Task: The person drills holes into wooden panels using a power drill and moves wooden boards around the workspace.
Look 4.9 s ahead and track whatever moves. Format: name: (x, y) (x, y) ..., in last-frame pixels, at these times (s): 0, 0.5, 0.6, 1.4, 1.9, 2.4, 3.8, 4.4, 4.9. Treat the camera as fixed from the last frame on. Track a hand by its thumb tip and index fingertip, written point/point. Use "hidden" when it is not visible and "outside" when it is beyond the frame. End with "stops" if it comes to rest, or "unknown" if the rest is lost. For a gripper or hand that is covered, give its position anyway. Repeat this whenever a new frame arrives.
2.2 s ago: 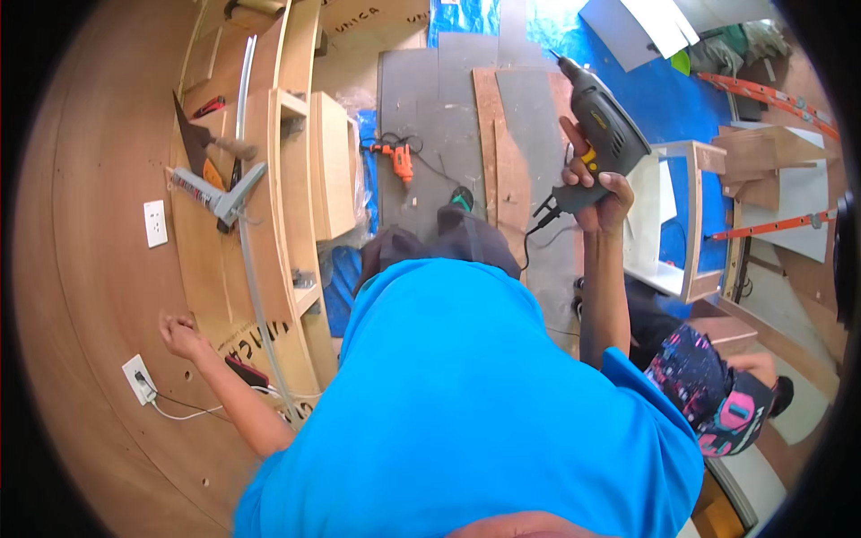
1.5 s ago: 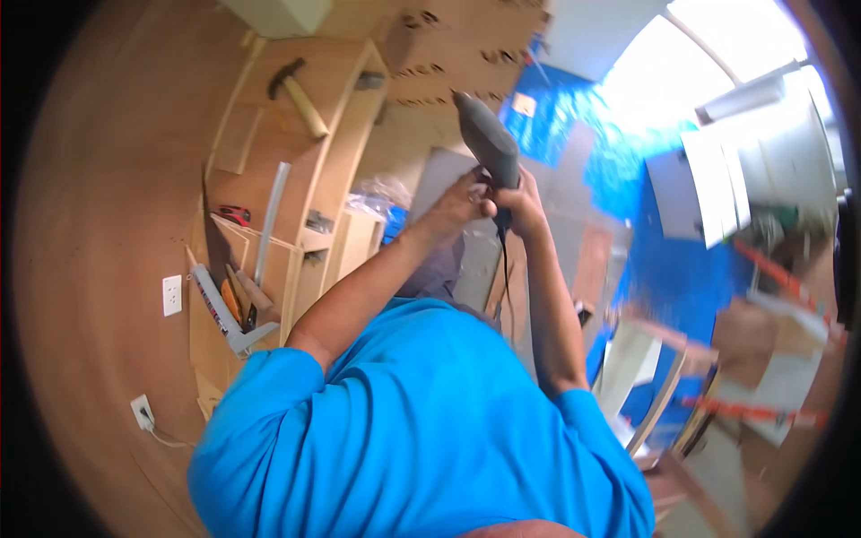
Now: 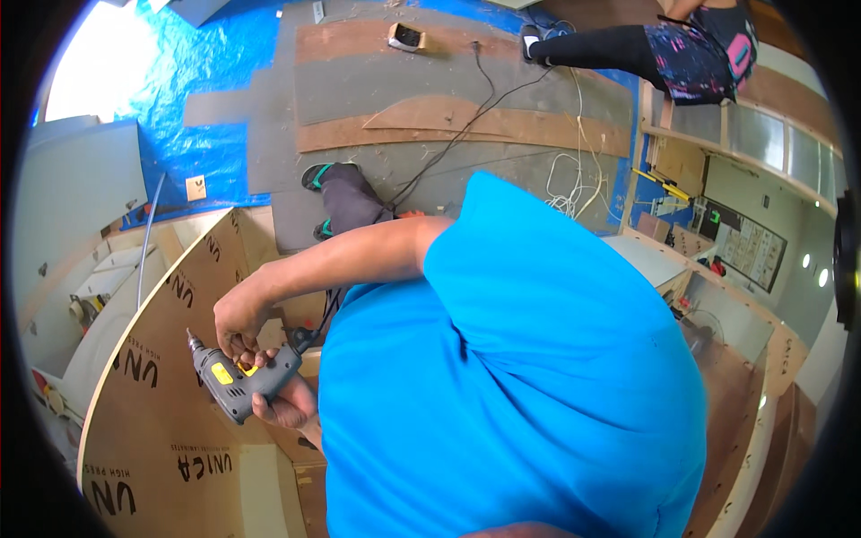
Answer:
gray and yellow power drill: (242, 381) (230, 319) (227, 282) (328, 143) (453, 300) (440, 458) (284, 489) (333, 494) (322, 498)
left hand: (259, 400)/(233, 358) (238, 343)/(246, 298) (223, 307)/(240, 272) (314, 167)/(306, 169) (423, 301)/(439, 297) (405, 448)/(414, 442) (294, 490)/(291, 477) (355, 497)/(345, 487) (346, 502)/(334, 493)
right hand: (253, 352)/(236, 360) (331, 251)/(306, 248) (363, 228)/(344, 224) (382, 234)/(380, 213) (331, 327)/(340, 307) (354, 425)/(365, 421) (287, 448)/(291, 447) (232, 354)/(231, 356) (237, 412)/(237, 413)

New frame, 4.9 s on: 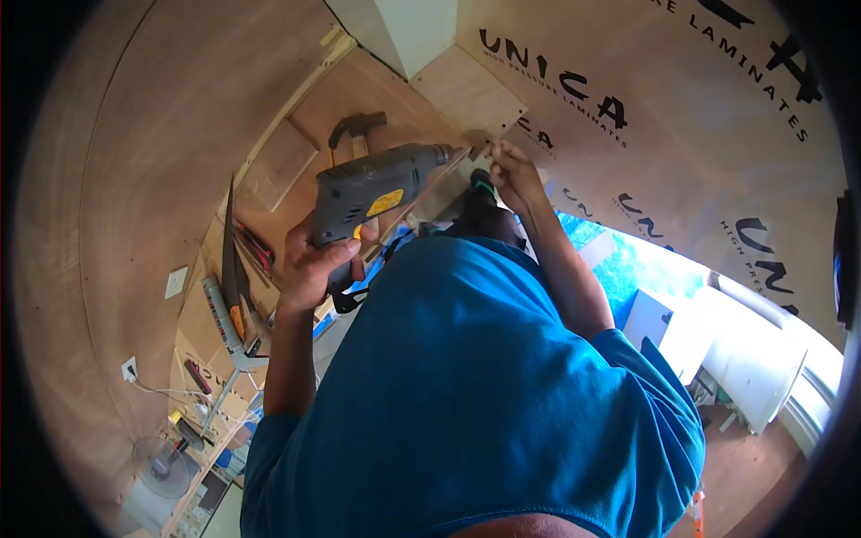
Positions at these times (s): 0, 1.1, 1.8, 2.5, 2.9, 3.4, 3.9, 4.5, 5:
gray and yellow power drill: (370, 192) (379, 149) (377, 73) (382, 58) (394, 45) (397, 44) (397, 42) (401, 45) (403, 58)
left hand: (351, 245)/(358, 213) (369, 206)/(361, 171) (357, 103)/(360, 72) (367, 84)/(364, 61) (382, 68)/(372, 56) (378, 71)/(374, 58) (374, 65)/(373, 50) (381, 57)/(381, 50) (376, 63)/(374, 59)
right hand: (493, 152)/(490, 146) (441, 113)/(438, 110) (407, 85)/(405, 84) (421, 92)/(412, 91) (496, 131)/(503, 130) (474, 118)/(496, 118) (481, 116)/(503, 115) (427, 52)/(422, 24) (427, 54)/(427, 22)

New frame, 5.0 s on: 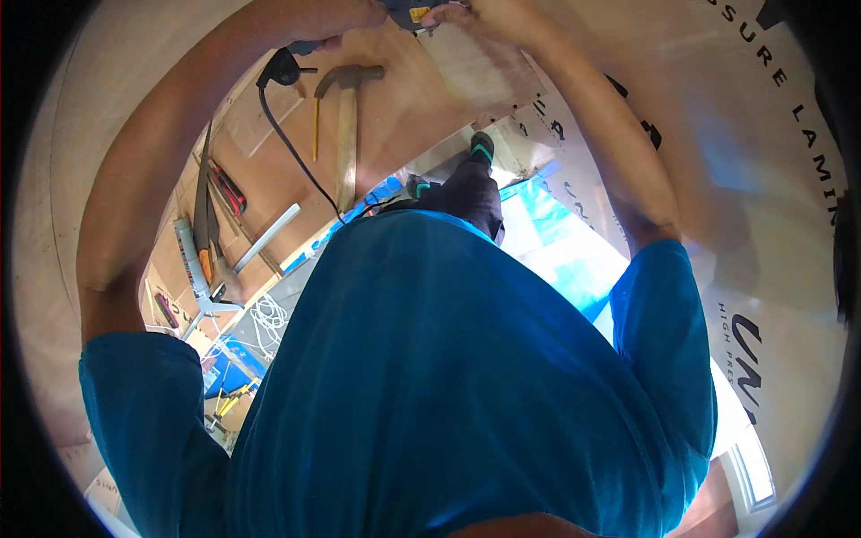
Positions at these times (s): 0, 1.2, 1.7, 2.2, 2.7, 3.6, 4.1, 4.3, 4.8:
gray and yellow power drill: (410, 12) (415, 13) (427, 16) (226, 118) (243, 203) (325, 282) (372, 340) (382, 348) (395, 363)
left hand: (372, 17)/(372, 10) (377, 19)/(385, 6) (394, 24)/(395, 6) (226, 180)/(222, 150) (247, 240)/(250, 226) (338, 320)/(336, 302) (394, 364)/(387, 350) (404, 370)/(397, 357) (406, 373)/(405, 364)
right hand: (442, 11)/outside (445, 15)/outside (451, 24)/outside (445, 76)/(442, 47) (428, 80)/(438, 47) (503, 137)/(494, 110) (457, 112)/(457, 80) (447, 121)/(447, 87) (464, 211)/(452, 201)

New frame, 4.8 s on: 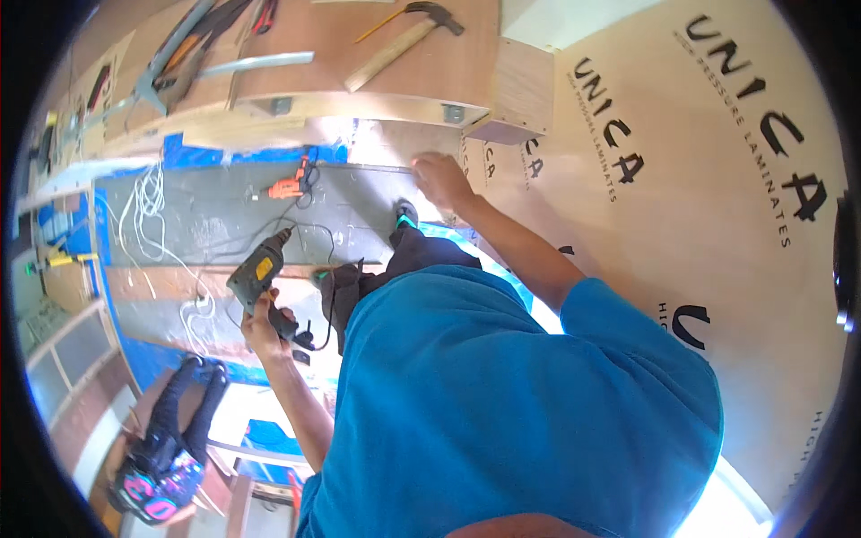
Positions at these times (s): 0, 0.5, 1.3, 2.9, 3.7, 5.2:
gray and yellow power drill: (258, 272) (270, 316) (266, 320) (186, 257) (176, 180) (437, 69)
gray caulking gun: (168, 51) (168, 51) (168, 51) (152, 38) (156, 25) (156, 25)
left hand: (263, 290)/(265, 282) (270, 321)/(276, 316) (269, 336)/(274, 326) (186, 271)/(193, 267) (163, 205)/(175, 197) (397, 85)/(411, 76)
right hand: (422, 180)/(419, 165) (442, 232)/(446, 232) (300, 170)/(296, 162) (192, 34)/(189, 28) (271, 129)/(276, 126) (507, 129)/(503, 127)

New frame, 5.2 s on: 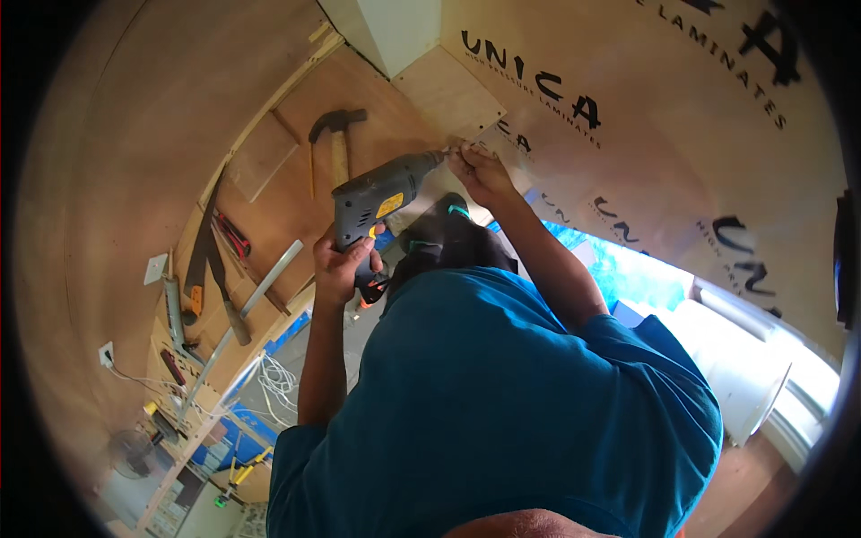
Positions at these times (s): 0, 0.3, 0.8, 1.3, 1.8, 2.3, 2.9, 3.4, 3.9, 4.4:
gray and yellow power drill: (377, 198) (367, 168) (359, 150) (365, 117) (407, 22) (408, 21) (426, 14) stops
left hand: (368, 242)/(368, 220) (363, 215)/(362, 198) (356, 197)/(353, 179) (355, 156)/(349, 132) (395, 42)/(383, 39) (397, 39)/(384, 38) (416, 30)/(404, 24) (408, 25)/(393, 28) (404, 23)/(392, 24) (406, 25)/(393, 31)
right hand: (467, 146)/(463, 148) (456, 120)/(452, 120) (443, 102)/(436, 104) (424, 98)/(421, 96) (406, 65)/(404, 62) (417, 74)/(412, 73) (421, 59)/(428, 59) (444, 66)/(446, 57) (424, 57)/(431, 59) (423, 59)/(429, 57)

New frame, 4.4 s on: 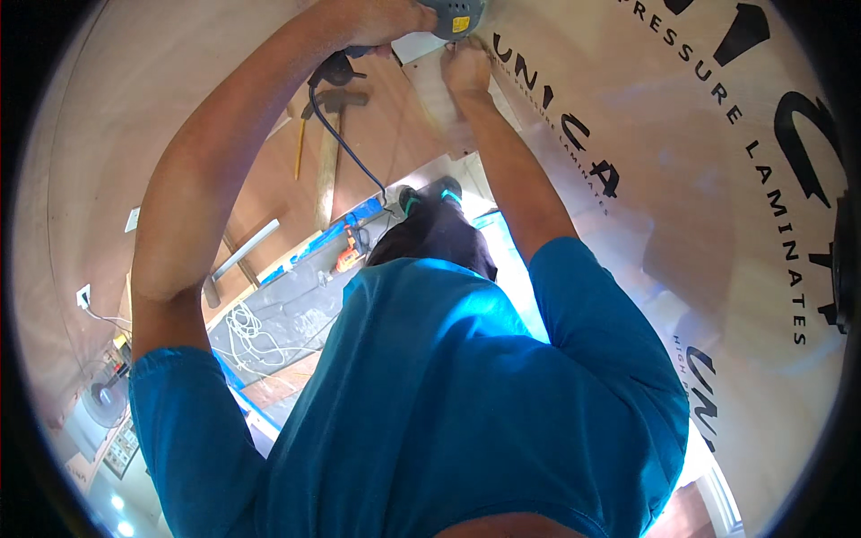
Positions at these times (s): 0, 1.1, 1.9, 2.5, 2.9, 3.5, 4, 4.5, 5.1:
gray and yellow power drill: (453, 16) (452, 20) (457, 19) (457, 22) (458, 21) (459, 26) (446, 4) (219, 207) (235, 296)
left hand: (428, 20)/(411, 23) (428, 22)/(413, 24) (433, 27)/(425, 14) (429, 30)/(423, 16) (431, 28)/(423, 16) (433, 34)/(430, 23) (423, 26)/(409, 10) (218, 254)/(218, 241) (244, 335)/(246, 310)
right hand: (448, 46)/(455, 44) outside outside outside outside (476, 6)/outside (493, 17)/outside (432, 80)/(448, 49) (439, 85)/(451, 54)

